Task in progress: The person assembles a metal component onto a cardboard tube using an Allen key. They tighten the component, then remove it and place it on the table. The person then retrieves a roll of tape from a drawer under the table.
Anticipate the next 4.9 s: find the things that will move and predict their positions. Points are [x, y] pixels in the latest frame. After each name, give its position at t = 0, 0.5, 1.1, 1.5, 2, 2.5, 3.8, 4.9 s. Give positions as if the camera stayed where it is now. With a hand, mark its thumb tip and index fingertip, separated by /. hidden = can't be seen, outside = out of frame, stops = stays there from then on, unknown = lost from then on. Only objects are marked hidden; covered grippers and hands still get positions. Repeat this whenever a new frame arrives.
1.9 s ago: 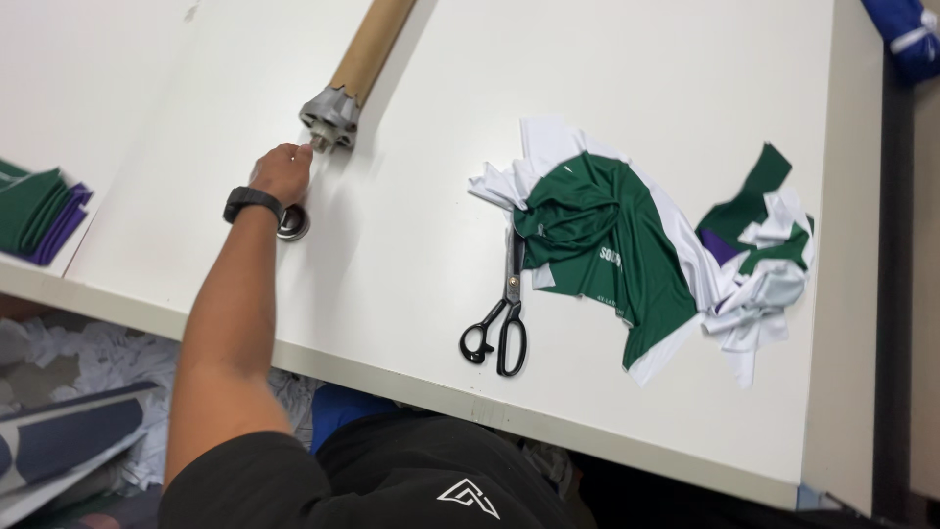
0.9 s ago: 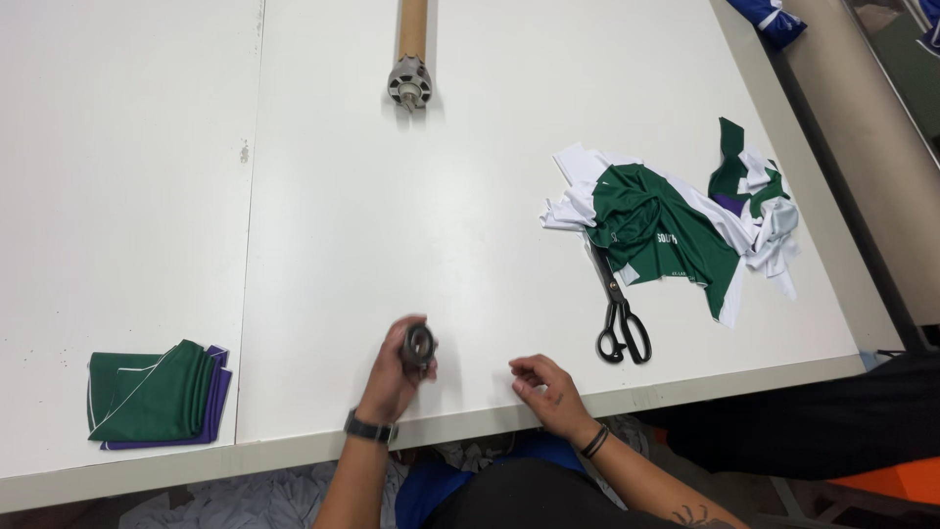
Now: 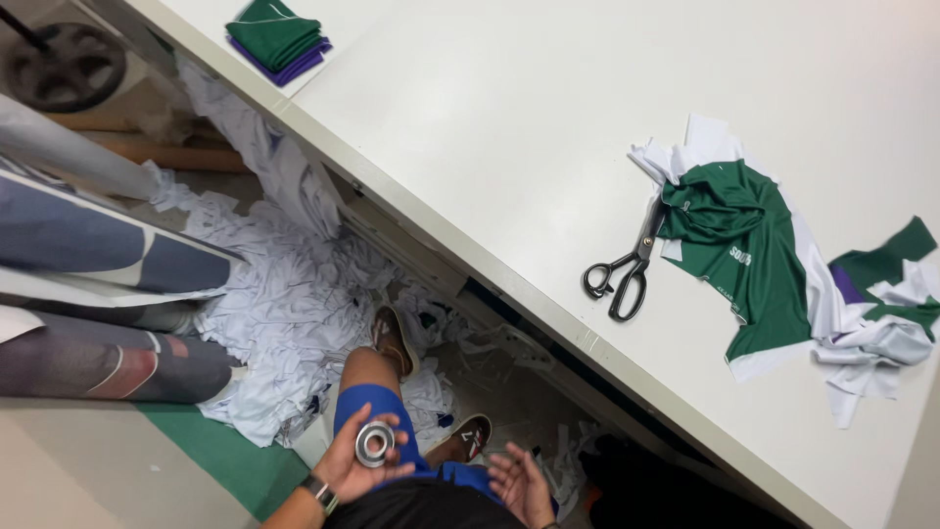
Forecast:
round metal bearing: [376, 442] [428, 367] [475, 300] [494, 296] [492, 263] stops
left hand: [376, 396]/[406, 413] [385, 384]/[408, 395] [473, 298]/[488, 288] [503, 279]/[521, 269] [514, 268]/[511, 226] [509, 266]/[509, 229] [503, 271]/[503, 242] [501, 265]/[500, 236]
right hand: [523, 432]/[497, 423] [510, 409]/[499, 410] [531, 380]/[546, 370] [541, 334]/[547, 340] [554, 292]/[557, 286] [549, 322]/[536, 322] [562, 317]/[547, 312] [567, 315]/[551, 310]

